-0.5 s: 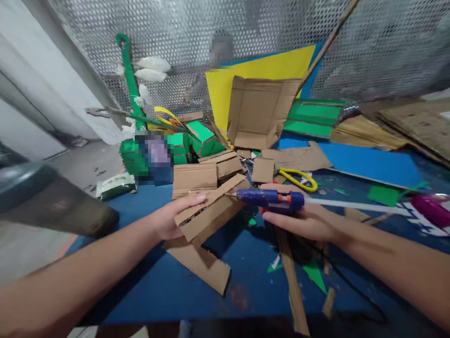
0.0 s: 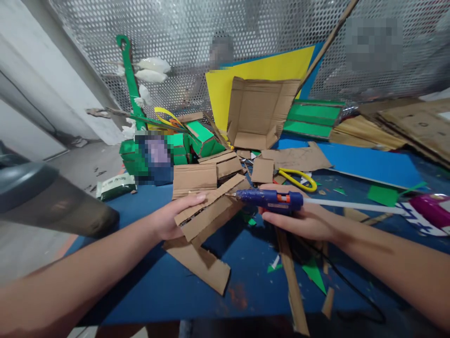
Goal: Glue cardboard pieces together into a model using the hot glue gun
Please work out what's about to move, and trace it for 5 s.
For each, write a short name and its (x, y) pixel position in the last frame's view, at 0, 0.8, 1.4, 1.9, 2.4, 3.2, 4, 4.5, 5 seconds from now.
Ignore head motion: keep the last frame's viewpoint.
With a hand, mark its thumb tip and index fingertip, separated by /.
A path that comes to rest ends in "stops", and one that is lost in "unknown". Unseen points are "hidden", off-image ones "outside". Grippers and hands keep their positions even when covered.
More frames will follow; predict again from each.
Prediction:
blue hot glue gun: (271, 200) (274, 197) (271, 193) (269, 193) (276, 188) (291, 172) (286, 172) stops
long narrow cardboard box: (212, 210) (217, 220) (223, 222) (223, 222) (224, 218) (231, 207) (234, 207) stops
left hand: (208, 197)/(226, 195) (218, 210)/(224, 201) (178, 167)/(168, 184) (144, 156)/(155, 178) (203, 225)/(215, 202) (204, 221)/(215, 188) (205, 220)/(217, 193) (207, 219)/(221, 192) (209, 226)/(220, 193)
right hand: (262, 215)/(260, 213) (263, 211)/(260, 204) (264, 210)/(254, 197) (262, 209)/(256, 199) (265, 202)/(259, 196) (273, 181)/(270, 186) (269, 181)/(266, 180) (267, 182)/(267, 185) (267, 183)/(268, 188)

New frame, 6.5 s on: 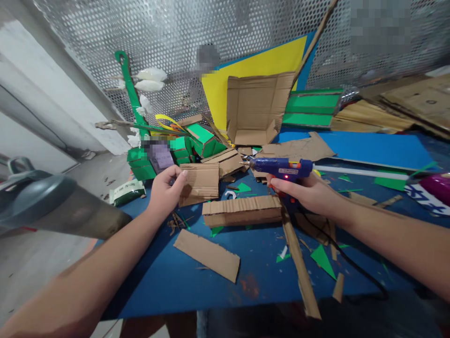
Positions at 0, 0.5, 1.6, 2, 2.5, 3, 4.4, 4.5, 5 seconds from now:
blue hot glue gun: (283, 168) (283, 169) (285, 166) (284, 168) (282, 170) (306, 143) (308, 150) (309, 150) (302, 165)
long narrow cardboard box: (242, 211) (242, 211) (243, 206) (242, 204) (246, 203) (250, 177) (239, 167) (240, 167) (236, 167)
left hand: (186, 172)/(182, 184) (190, 184)/(185, 194) (212, 223)/(219, 185) (211, 217)/(218, 188) (215, 218)/(221, 190) (222, 198)/(220, 169) (230, 188)/(218, 160) stops
right hand: (268, 179)/(264, 178) (267, 181)/(264, 181) (269, 177)/(266, 177) (269, 180)/(265, 176) (271, 181)/(267, 180) (289, 148)/(281, 148) unknown

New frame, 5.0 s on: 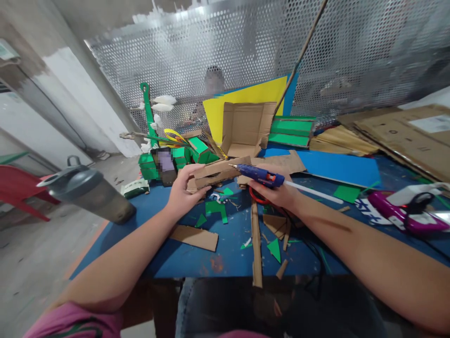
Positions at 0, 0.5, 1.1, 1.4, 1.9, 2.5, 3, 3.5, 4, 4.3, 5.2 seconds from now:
blue hot glue gun: (262, 176) (280, 157) (266, 182) (262, 186) (260, 186) (262, 183) (264, 182) (266, 179) (267, 176) (268, 177) (276, 161)
long narrow cardboard box: (217, 174) (218, 170) (219, 166) (219, 170) (218, 171) (217, 170) (216, 167) (214, 167) (213, 166) (212, 165) (211, 161)
left hand: (210, 188)/(204, 167) (205, 184)/(198, 170) (193, 184)/(202, 186) (195, 186)/(203, 187) (194, 186)/(202, 186) (192, 185)/(200, 185) (192, 183)/(194, 182) (191, 181)/(193, 180) (190, 180)/(192, 178) (190, 180)/(190, 178) (192, 178)/(189, 171)
right hand: (248, 181)/(252, 183) (266, 161)/(263, 169) (252, 192)/(255, 195) (249, 198)/(248, 195) (248, 199)/(250, 197) (251, 195)/(255, 198) (252, 193)/(258, 199) (253, 191)/(260, 197) (253, 185)/(255, 188) (254, 186)/(255, 188) (262, 165)/(259, 169)

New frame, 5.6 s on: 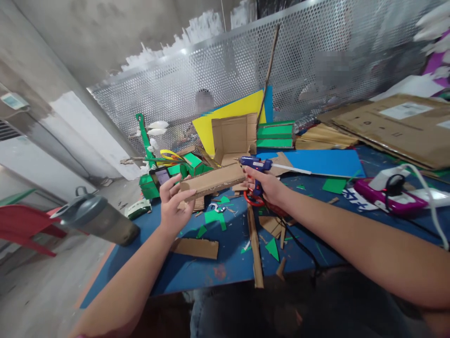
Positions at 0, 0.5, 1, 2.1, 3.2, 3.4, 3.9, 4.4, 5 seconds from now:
blue hot glue gun: (257, 165) (262, 161) (259, 162) (246, 176) (244, 184) (244, 186) (245, 185) (246, 179) (251, 171)
long narrow cardboard box: (212, 180) (222, 188) (223, 189) (209, 188) (204, 184) (204, 183) (205, 183) (207, 184) (211, 187)
left hand: (194, 196)/(194, 193) (214, 220)/(196, 176) (213, 207)/(213, 194) (218, 210)/(218, 198) (213, 205)/(213, 195) (212, 204)/(212, 195) (211, 203)/(213, 194) (213, 205)/(215, 196) (215, 208)/(216, 198)
right hand: (242, 168)/(244, 171) (243, 168)/(249, 172) (243, 165)/(247, 170) (237, 184)/(241, 191) (236, 193)/(236, 188) (235, 196)/(236, 191) (235, 194)/(235, 189) (235, 187)/(241, 186) (240, 177)/(245, 178)

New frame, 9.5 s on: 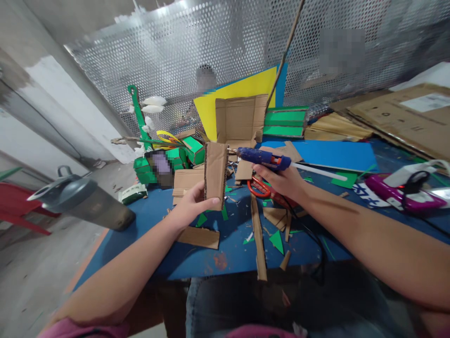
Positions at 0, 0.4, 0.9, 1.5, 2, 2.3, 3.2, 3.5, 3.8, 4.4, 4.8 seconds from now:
blue hot glue gun: (265, 159) (265, 159) (268, 158) (267, 160) (267, 161) (266, 162) (259, 166) (259, 164) (267, 158) stops
right hand: (252, 166)/(256, 167) (252, 165)/(258, 168) (253, 166)/(255, 164) (253, 168)/(256, 166) (253, 168)/(255, 168) (252, 169)/(256, 170) (247, 176)/(250, 174) (247, 173)/(252, 173) (253, 168)/(257, 167) (256, 163)/(258, 163) (254, 165)/(258, 165)

